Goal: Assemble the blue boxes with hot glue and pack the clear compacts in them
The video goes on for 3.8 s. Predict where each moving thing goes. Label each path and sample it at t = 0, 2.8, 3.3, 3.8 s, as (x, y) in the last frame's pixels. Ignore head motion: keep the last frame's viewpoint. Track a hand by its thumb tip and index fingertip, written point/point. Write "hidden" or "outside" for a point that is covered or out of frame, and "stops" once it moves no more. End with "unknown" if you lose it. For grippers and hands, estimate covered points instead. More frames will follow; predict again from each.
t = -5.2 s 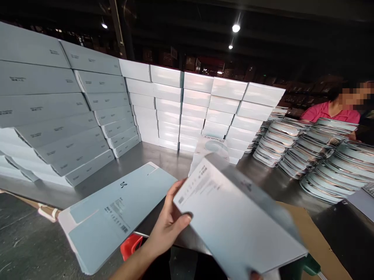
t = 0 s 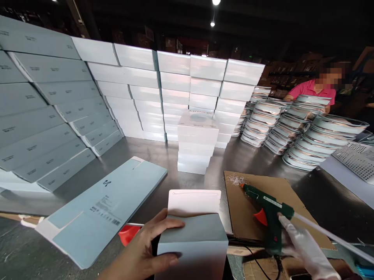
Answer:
light blue carton: (194, 241) hidden (202, 198) hidden

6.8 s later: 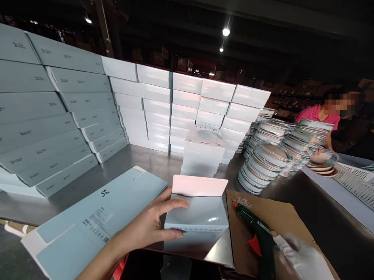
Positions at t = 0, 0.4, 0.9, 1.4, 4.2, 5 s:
light blue carton: (198, 222) (195, 221) (193, 218) (239, 132) (208, 132) (208, 132)
light blue carton: (96, 218) (96, 218) (96, 218) (96, 218) (195, 268) (182, 251)
green hot glue gun: (258, 232) (258, 232) (258, 232) (258, 232) (261, 240) hidden
left hand: (180, 233)/(191, 208) (179, 230)/(175, 203) (179, 223)/(184, 214) (143, 196)/(144, 186) (175, 272)/(180, 247) (180, 275)/(179, 240)
right hand: (263, 228)/(266, 229) (220, 229)/(220, 198) (217, 229)/(220, 205) (229, 163)/(246, 136) (258, 246)/(274, 257) unknown

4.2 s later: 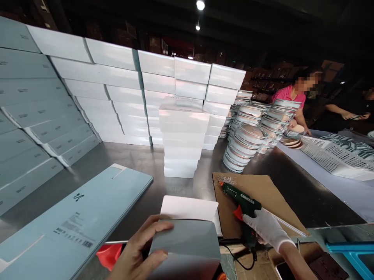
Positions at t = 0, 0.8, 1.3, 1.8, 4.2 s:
light blue carton: (187, 241) (173, 231) (174, 229) (175, 245) (190, 229)
clear oval compact: (251, 132) (251, 132) (251, 132) (251, 132) (249, 179)
left hand: (166, 249)/(170, 228) (171, 251)/(168, 223) (164, 250)/(162, 223) (155, 267)/(156, 234) (152, 252)/(173, 196)

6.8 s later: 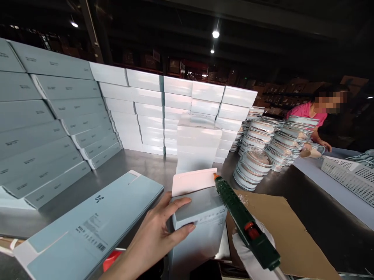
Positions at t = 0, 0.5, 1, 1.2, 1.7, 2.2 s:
light blue carton: (198, 222) (199, 225) (196, 227) (194, 226) (197, 226) (207, 105)
left hand: (191, 224)/(193, 203) (175, 245)/(189, 214) (173, 240)/(166, 206) (177, 237)/(185, 228) (160, 214)/(160, 199) (134, 201)/(140, 200)

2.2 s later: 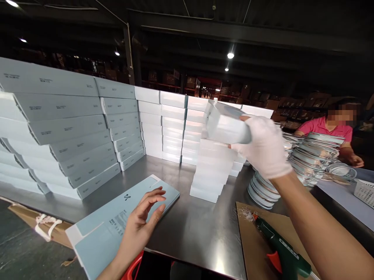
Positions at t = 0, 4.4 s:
light blue carton: (227, 124) (220, 131)
light blue carton: (117, 222) outside
left hand: (161, 203)/(165, 203) outside/(192, 265)

